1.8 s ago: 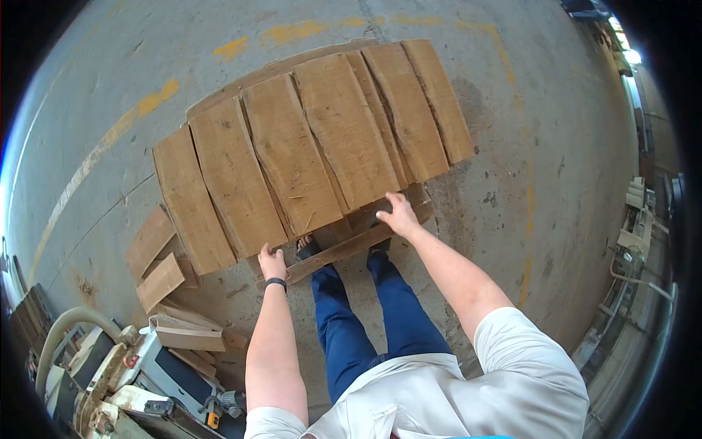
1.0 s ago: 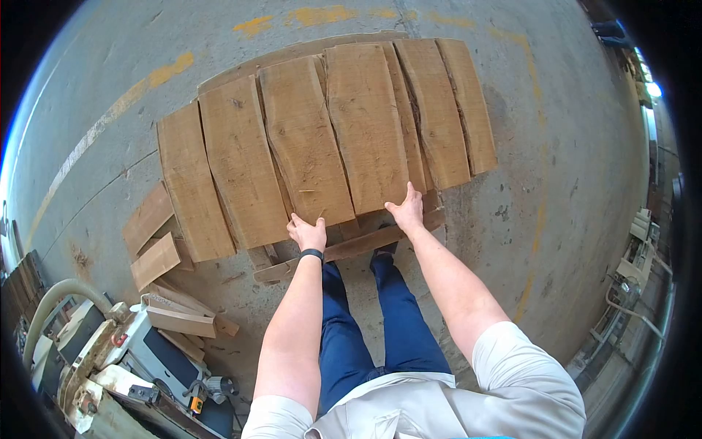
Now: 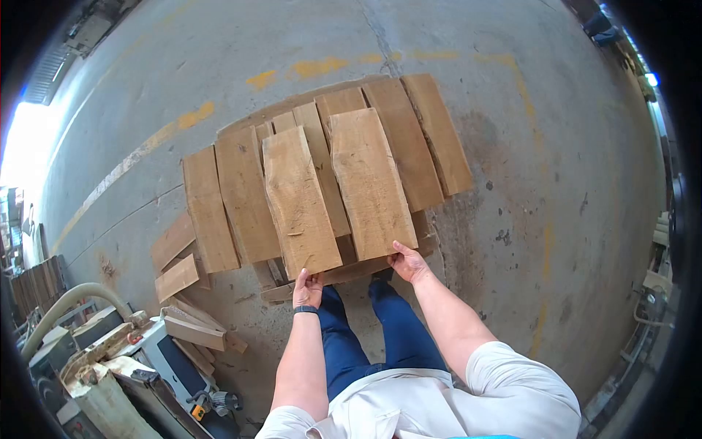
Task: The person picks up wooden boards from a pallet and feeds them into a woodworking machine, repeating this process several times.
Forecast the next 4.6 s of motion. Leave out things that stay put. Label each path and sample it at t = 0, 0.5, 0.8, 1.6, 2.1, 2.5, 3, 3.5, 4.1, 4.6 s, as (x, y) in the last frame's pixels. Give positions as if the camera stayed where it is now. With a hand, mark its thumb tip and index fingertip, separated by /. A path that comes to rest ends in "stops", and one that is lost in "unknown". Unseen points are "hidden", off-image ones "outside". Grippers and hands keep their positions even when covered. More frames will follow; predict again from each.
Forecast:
wide wooden board with a bent edge: (299, 202) (303, 248) (301, 334) (332, 400) outside outside outside outside outside outside
wide rough-edged wooden board: (371, 183) (408, 243) (408, 320) (395, 373) (303, 424) outside outside outside outside outside
left hand: (305, 270)/(304, 264) (314, 309)/(308, 299) (293, 362)/(294, 351) (331, 419)/(329, 407) outside outside outside outside outside outside
right hand: (396, 242)/(394, 237) (439, 291)/(435, 276) (436, 343)/(436, 328) (420, 372)/(419, 357) (358, 438)/(352, 423) outside outside outside outside outside

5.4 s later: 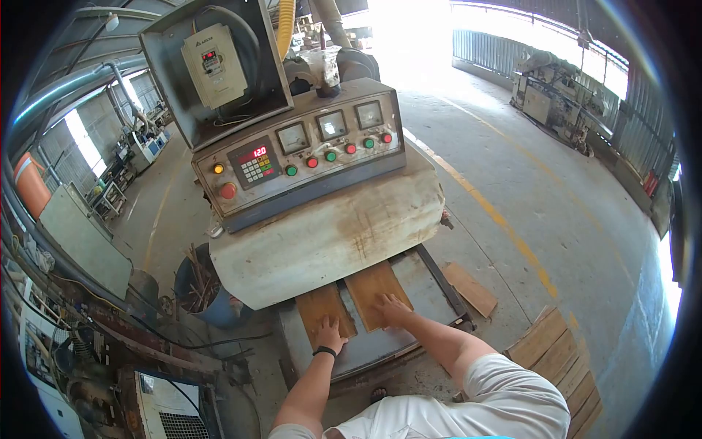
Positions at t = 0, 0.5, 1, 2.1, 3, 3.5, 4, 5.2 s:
wide rough-edged wooden board: (554, 358) (554, 358) (554, 358) (554, 358) (554, 358) (554, 358) (554, 358) (557, 371)
left hand: (347, 340)/(336, 319) (346, 334)/(335, 319) (391, 344)/(389, 329) (437, 438)/(437, 432) (516, 412)/(515, 407) (499, 413)/(496, 407) (516, 357)/(515, 343) (528, 364)/(525, 364)
right hand: (385, 326)/(372, 306) (374, 315)/(367, 297) (445, 384)/(454, 368) outside outside (545, 431)/(547, 427) (538, 394)/(545, 391) (547, 399)/(542, 400)

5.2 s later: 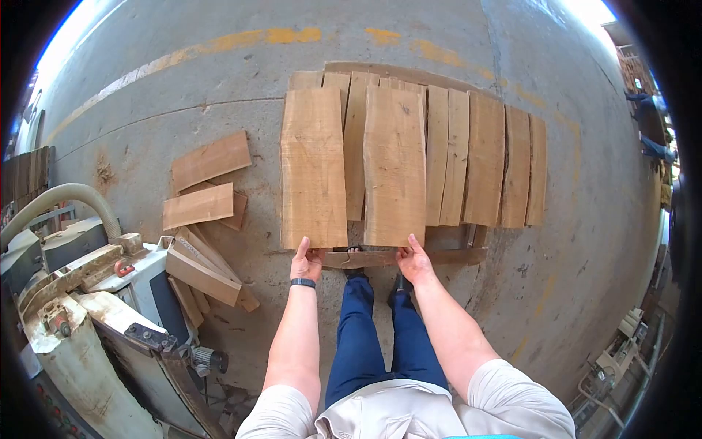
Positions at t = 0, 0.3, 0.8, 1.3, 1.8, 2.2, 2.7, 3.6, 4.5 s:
wide rectangular wooden board: (313, 168) (314, 183) (327, 331) (338, 413) outside outside outside outside (161, 430)
wide rough-edged wooden board: (395, 167) (412, 176) (454, 272) (461, 362) (303, 425) outside outside (162, 424) (141, 413)
left hand: (307, 239)/(308, 233) (312, 255)/(313, 246) (329, 370)/(324, 356) (334, 429)/(326, 415) outside outside outside outside (177, 428)/(161, 423)
right hand: (412, 235)/(407, 236) (437, 247)/(434, 242) (480, 323)/(477, 312) (485, 382)/(491, 366) outside outside outside (218, 432)/(191, 430) (166, 417)/(146, 410)

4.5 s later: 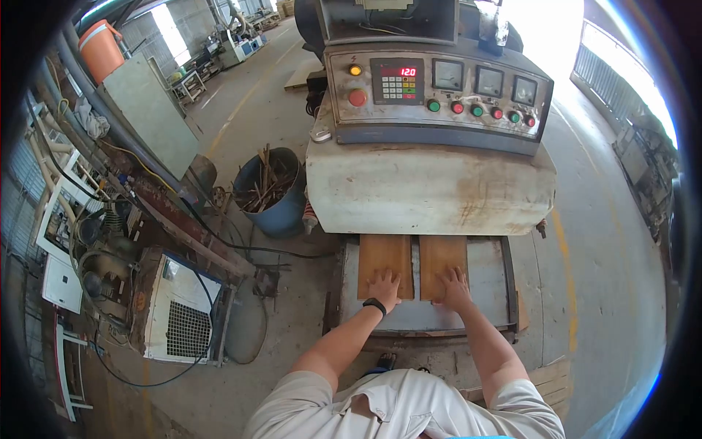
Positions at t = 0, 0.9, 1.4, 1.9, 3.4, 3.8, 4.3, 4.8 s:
wide rectangular wooden board: (385, 264) (395, 248) (395, 248) (395, 248) hidden hidden hidden hidden
wide rough-edged wooden board: (443, 267) (447, 262) (452, 253) hidden hidden hidden hidden hidden
left hand: (399, 301)/(399, 274) (421, 300)/(424, 301) (443, 262)/(450, 264) (478, 292)/(480, 295) outside outside outside outside/(500, 438)
right hand: (436, 303)/(439, 273) (458, 316)/(460, 311) (480, 385)/(483, 381) (438, 438)/(442, 436) outside outside outside outside

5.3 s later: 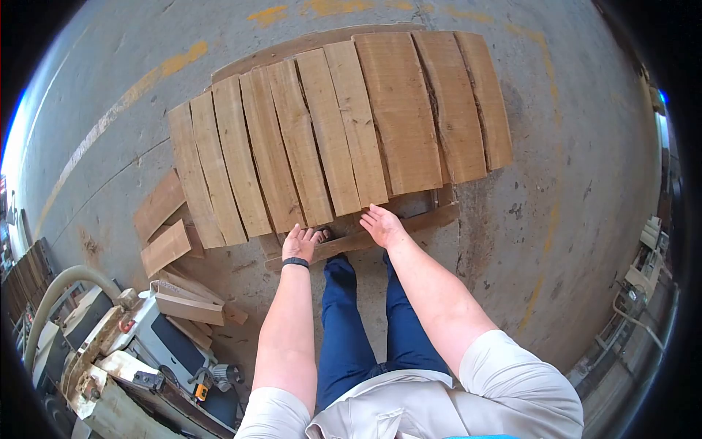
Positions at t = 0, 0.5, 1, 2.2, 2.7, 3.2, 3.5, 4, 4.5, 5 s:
pair of narrow wooden boards: (284, 145) (287, 147) (287, 161) (290, 170) (278, 181) (260, 209) (260, 275) (306, 362) (269, 419) outside
pair of narrow knotted wooden boards: (342, 128) (343, 128) (345, 142) (341, 155) (333, 161) (354, 190) (389, 242) (437, 313) (441, 329) (210, 422)
left hand: (297, 224)/(301, 226) (305, 218)/(309, 219) (310, 234)/(308, 233) (313, 242)/(312, 238) (303, 260)/(304, 249) (271, 290)/(271, 277) (270, 346)/(272, 331) (319, 414)/(314, 401) outside outside
right hand: (371, 204)/(369, 207) (371, 202)/(389, 185) (364, 218)/(389, 197) (349, 228)/(347, 222) (332, 239)/(331, 230) (372, 273)/(367, 257) (418, 318)/(413, 300) (469, 375)/(461, 363) (440, 384)/(439, 371) outside

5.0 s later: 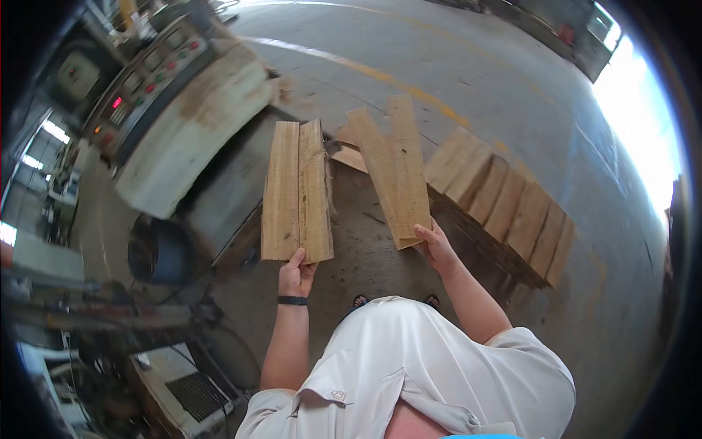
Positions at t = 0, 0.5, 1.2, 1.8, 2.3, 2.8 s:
pair of narrow wooden boards: (297, 192) (231, 215) (226, 202) (221, 203) (211, 198) (207, 189)
pair of narrow knotted wooden boards: (395, 173) (272, 185) (263, 175) (250, 173) (235, 167) (229, 157)
left hand: (301, 249)/(298, 239) (254, 253)/(253, 249) (256, 235)/(258, 234) (262, 243)/(250, 226) (244, 224)/(234, 212) (228, 205)/(220, 193)
right hand: (417, 226)/(414, 214) (301, 216)/(299, 210) (301, 200)/(303, 187) (294, 216)/(275, 199) (271, 194)/(253, 181) (251, 175)/(235, 164)

